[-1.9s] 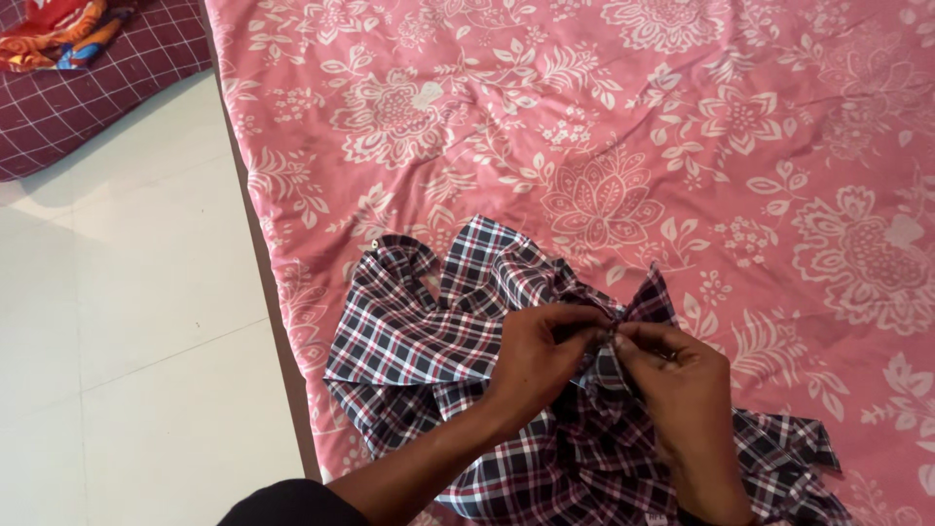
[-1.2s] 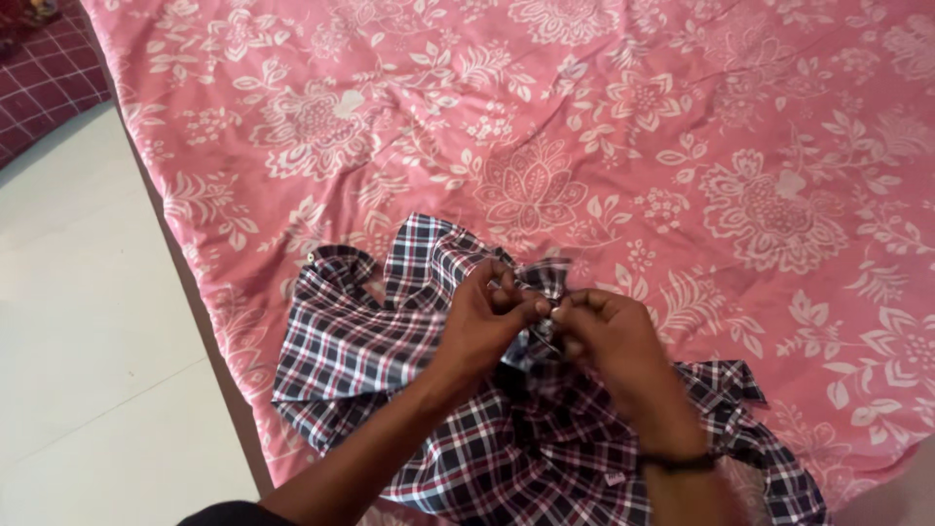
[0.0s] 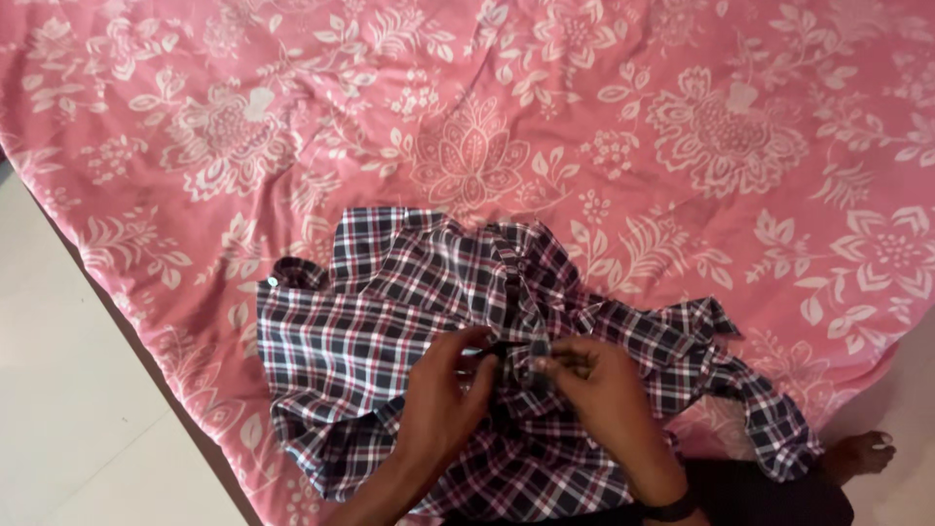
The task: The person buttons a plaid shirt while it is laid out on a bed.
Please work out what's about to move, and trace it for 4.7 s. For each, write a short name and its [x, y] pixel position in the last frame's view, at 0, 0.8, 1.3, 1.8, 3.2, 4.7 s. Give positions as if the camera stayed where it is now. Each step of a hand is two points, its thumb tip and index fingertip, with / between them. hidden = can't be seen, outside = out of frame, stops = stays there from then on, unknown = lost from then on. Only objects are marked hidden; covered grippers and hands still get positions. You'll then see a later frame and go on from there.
black, white and red plaid shirt: [504, 394] [497, 394] [496, 383] [498, 374] [502, 379] [510, 336]
left hand: [493, 354]/[488, 329] [445, 355]/[452, 316] [457, 374]/[457, 360] [477, 387]/[469, 378] [489, 364]/[491, 353] [483, 122]/[476, 106]
right hand: [544, 358]/[550, 353] [587, 306]/[592, 305] [566, 368]/[574, 363] [564, 378]/[560, 366] [559, 371]/[562, 367] [598, 213]/[598, 207]

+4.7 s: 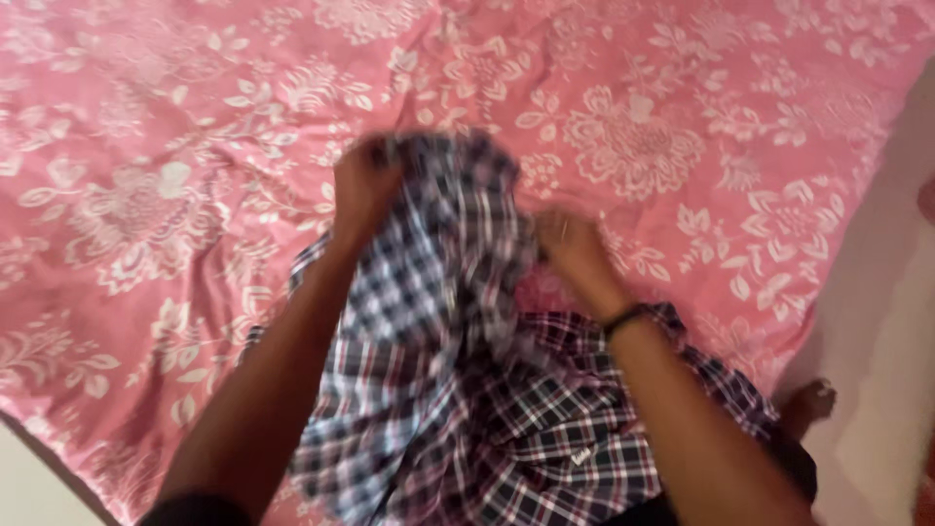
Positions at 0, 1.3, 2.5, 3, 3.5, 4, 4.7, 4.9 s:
black, white and red plaid shirt: [475, 365] [434, 295] [438, 274] [431, 275] [422, 272] [425, 274] [430, 267] [402, 266]
left hand: [409, 162]/[400, 148] [407, 187]/[396, 174] [465, 218]/[459, 222] [451, 206]/[446, 209] [448, 200]/[449, 204] [457, 205]/[461, 209] [445, 211]/[450, 209] [393, 163]/[388, 141]
right hand: [534, 231]/[533, 225] [555, 335]/[581, 310] [475, 211]/[483, 201] [469, 206]/[477, 200] [466, 201]/[469, 198] [465, 198]/[473, 189] [468, 208]/[475, 201] [435, 235]/[450, 219]

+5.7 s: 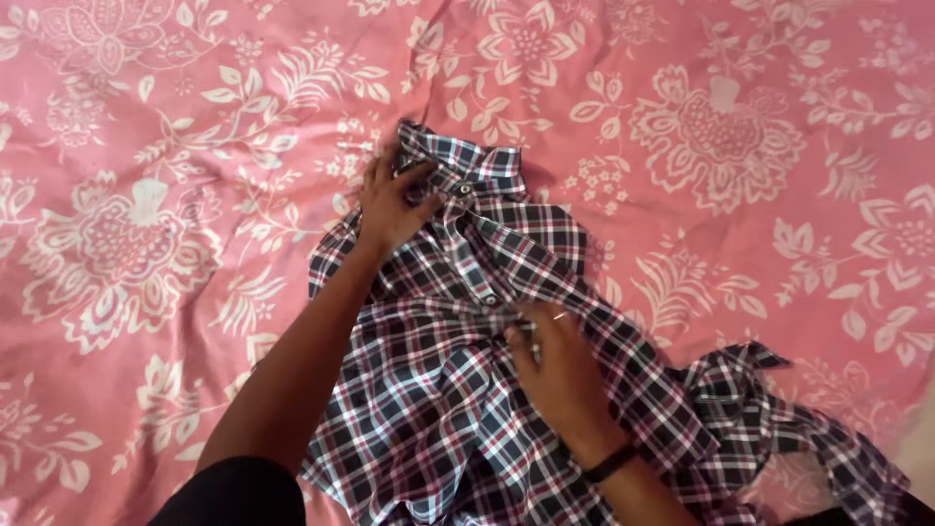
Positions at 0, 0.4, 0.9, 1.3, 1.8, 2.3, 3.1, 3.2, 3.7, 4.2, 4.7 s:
black, white and red plaid shirt: [482, 351] [484, 348] [506, 370] [535, 417] [530, 402] [515, 439] [472, 376] [459, 363] [482, 391] [482, 371] [487, 383]
left hand: [434, 192]/[429, 157] [437, 192]/[428, 167] [359, 333]/[307, 284] outside/[401, 505] [369, 388]/[308, 405] [292, 446]/[247, 439] [420, 270]/[411, 260] [399, 231]/[378, 196] [428, 210]/[411, 176] [413, 73]/[387, 27] [459, 266]/[446, 269]
right hand: [512, 325]/[520, 303] [580, 317]/[602, 290] [650, 412]/[668, 366] [639, 462]/[622, 435] outside/[673, 465] outside/[580, 525] [512, 375]/[527, 340] [492, 417]/[509, 362] [691, 444]/[695, 429] [710, 448]/[706, 439] [575, 359]/[558, 334]

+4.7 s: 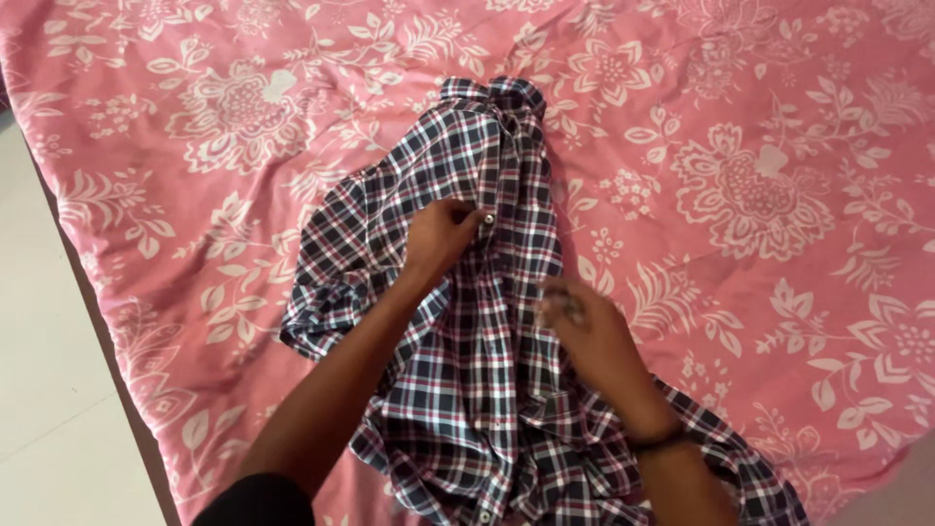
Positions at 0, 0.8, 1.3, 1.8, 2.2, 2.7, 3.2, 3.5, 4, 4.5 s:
black, white and red plaid shirt: [467, 321] [474, 293] [463, 273] [469, 285] [468, 286] [466, 286] [467, 285] [470, 288] [473, 290] [458, 300]
left hand: [483, 212]/[471, 216] [503, 228]/[501, 232] [497, 218]/[500, 227] [503, 218]/[500, 220] [503, 218]/[502, 222] [504, 221]/[508, 222] [504, 223]/[508, 232] [504, 228]/[509, 232] [503, 227]/[510, 227] [481, 278]/[483, 272]
right hand: [544, 303]/[540, 287] [520, 226]/[535, 224] [505, 224]/[514, 217] [518, 222]/[524, 223] [509, 219]/[523, 220] [515, 222]/[518, 225] [509, 227]/[518, 225] [508, 230]/[515, 225] [526, 227]/[523, 229] [527, 286]/[536, 281]

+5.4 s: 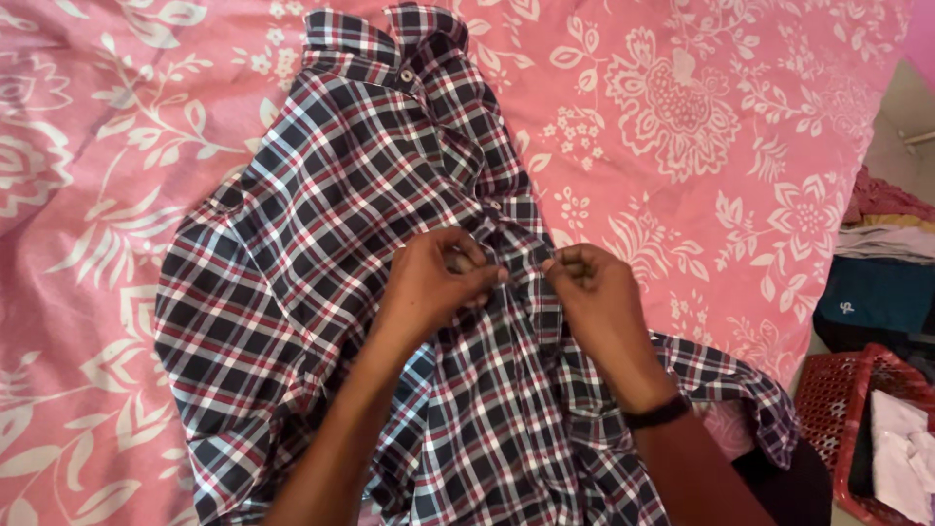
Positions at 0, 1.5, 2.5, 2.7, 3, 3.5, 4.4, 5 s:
black, white and red plaid shirt: [456, 333] [462, 342] [476, 356] [476, 351] [473, 352] [471, 349] stops
left hand: [503, 274]/[484, 274] [508, 274]/[512, 267] [523, 272]/[521, 260] [519, 268]/[518, 258] [519, 275]/[518, 265] [516, 275]/[513, 268] [514, 279]/[489, 263] [519, 259]/[498, 261]
right hand: [546, 263]/[547, 262] [524, 279]/[526, 277] [540, 271]/[540, 262] [545, 274]/[536, 267] [533, 283]/[532, 275] [529, 288]/[531, 279] [539, 285]/[536, 277] [547, 341]/[549, 333]

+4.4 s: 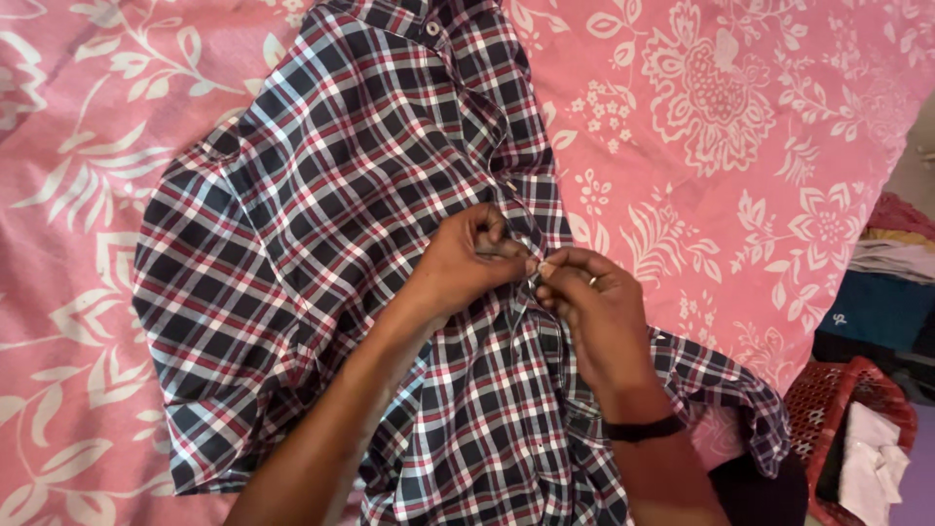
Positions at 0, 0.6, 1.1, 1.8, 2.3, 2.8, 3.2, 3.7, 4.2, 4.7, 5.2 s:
black, white and red plaid shirt: [475, 324] [473, 325] [474, 312] [469, 328] [463, 317] [466, 316] [483, 337] [499, 361] [523, 371] [509, 355] [518, 368]
left hand: [527, 262]/[502, 243] [536, 241]/[512, 241] [514, 227]/[501, 228] [531, 355]/[512, 339] [521, 337]/[515, 336] [530, 343]/[522, 334] [560, 385]/[541, 384] [554, 398]/[545, 388] [569, 402]/[554, 391] [578, 399]/[567, 389] [581, 402]/[568, 393]
right hand: [552, 271]/[550, 261] [552, 329]/[554, 320] [534, 330]/[533, 327] [525, 339]/[529, 342] [538, 340]/[538, 331] [542, 342]/[543, 328] [552, 338]/[548, 329] [558, 385]/[561, 367] [614, 396]/[621, 381] [580, 381]/[569, 365] [596, 401]/[593, 384]

